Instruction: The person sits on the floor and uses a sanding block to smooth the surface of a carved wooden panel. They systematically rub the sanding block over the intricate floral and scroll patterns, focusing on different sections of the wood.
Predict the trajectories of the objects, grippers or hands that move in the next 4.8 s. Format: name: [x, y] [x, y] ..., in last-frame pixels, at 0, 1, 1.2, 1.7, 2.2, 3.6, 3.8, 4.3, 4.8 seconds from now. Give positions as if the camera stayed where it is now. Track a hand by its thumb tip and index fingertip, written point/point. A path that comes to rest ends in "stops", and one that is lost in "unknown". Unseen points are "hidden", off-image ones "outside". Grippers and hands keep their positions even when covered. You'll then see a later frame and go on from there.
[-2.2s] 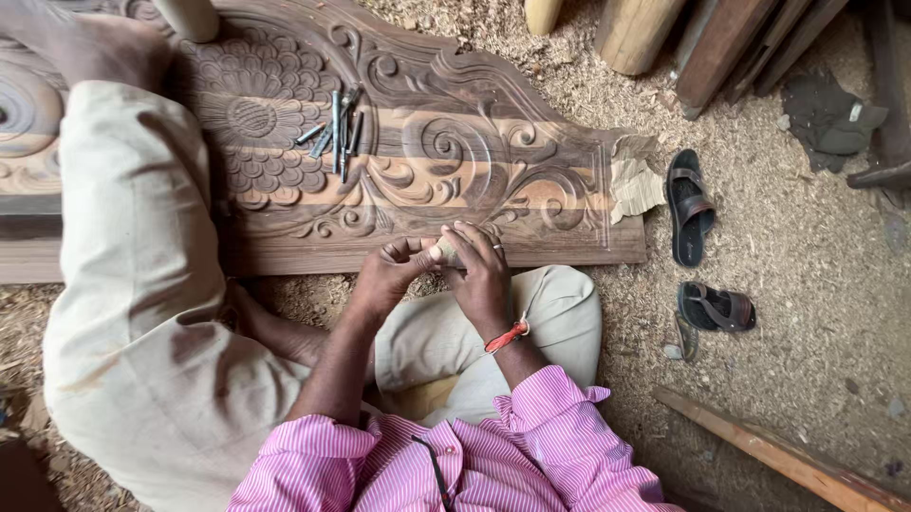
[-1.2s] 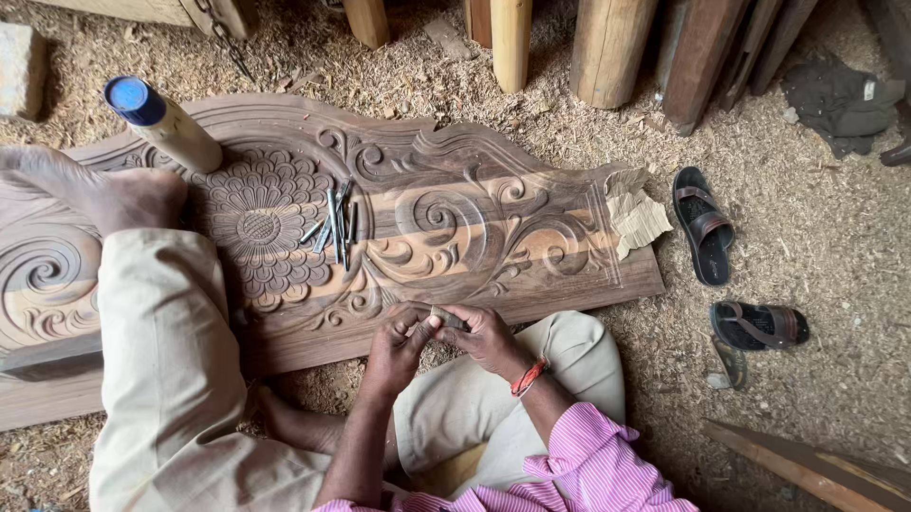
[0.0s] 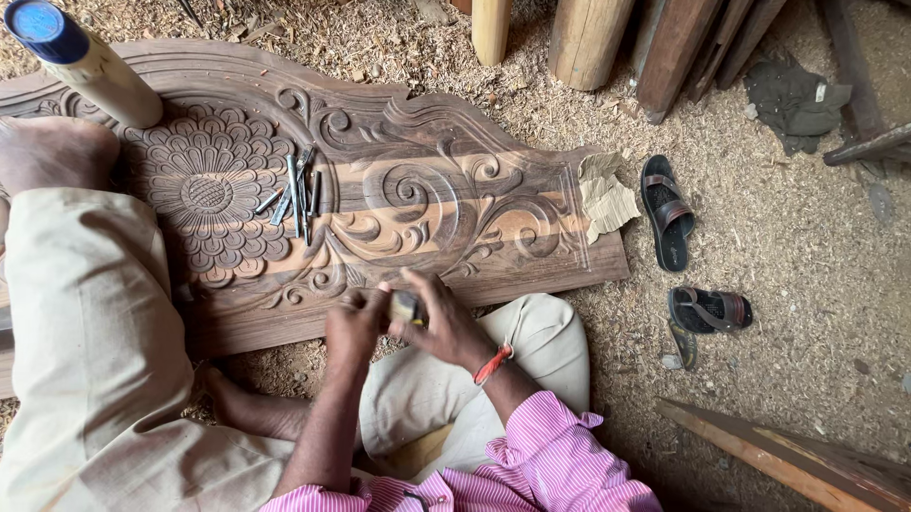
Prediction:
small sanding block: [406, 307] [422, 142] [456, 167] [461, 170] [464, 176] [437, 142] [466, 173] [470, 182] [463, 174]
left hand: [383, 287]/[384, 307] [373, 238]/[345, 214] stops
right hand: [392, 325]/[407, 270] [420, 165]/[428, 131] [462, 186]/[460, 156] [467, 186]/[460, 156] [460, 188]/[463, 153] [433, 157]/[435, 126] [461, 192]/[466, 162] [461, 201]/[470, 170] [467, 192]/[460, 161]

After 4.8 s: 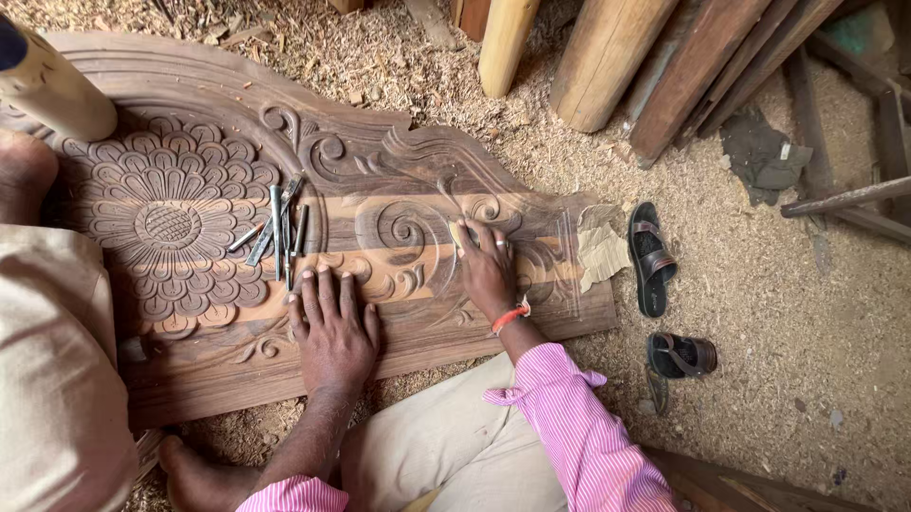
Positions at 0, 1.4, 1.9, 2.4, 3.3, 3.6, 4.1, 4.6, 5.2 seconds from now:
small sanding block: [460, 233] [387, 202] [378, 197] [377, 239] [537, 331] [664, 402] outside outside outside
left hand: [366, 308]/[339, 278] [363, 306]/[337, 267] [364, 310]/[336, 271] [366, 309]/[339, 269] [409, 372]/[377, 312] [425, 446]/[396, 383] [392, 396]/[367, 382] [353, 447]/[343, 405] outside
right hand: [464, 251]/[458, 220] [390, 230]/[364, 205] [387, 224]/[370, 210] [380, 246]/[356, 229] [546, 331]/[529, 310] [685, 402]/[661, 362] outside outside outside

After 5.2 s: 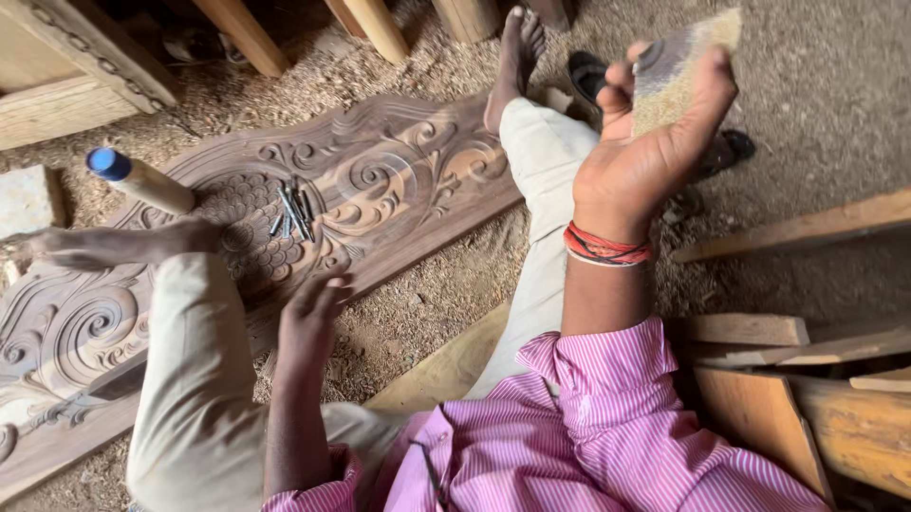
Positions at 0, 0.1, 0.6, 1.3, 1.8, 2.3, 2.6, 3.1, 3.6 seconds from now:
small sanding block: [680, 71] [655, 82] [534, 115] [470, 211] [444, 181] [481, 203] [458, 214] [392, 253] [386, 248]
bunch of metal carving chisels: [292, 209] [292, 209] [292, 209] [292, 209] [292, 209] [292, 209] [292, 209] [310, 227] [314, 211]
left hand: [337, 283]/[344, 269] [363, 275]/[370, 259] [413, 244]/[413, 240] [431, 271]/[415, 258] [461, 272]/[424, 251] [453, 265]/[429, 262] [444, 283]/[431, 281] [306, 232]/[293, 235] [308, 210]/[306, 210]
right hand: [733, 68]/[690, 43] [691, 74]/[658, 55] [538, 110]/[544, 97] [468, 198]/[475, 199] [439, 183]/[446, 175] [480, 199]/[481, 194] [454, 210]/[456, 204] [388, 257]/[390, 247] [382, 248]/[381, 238]

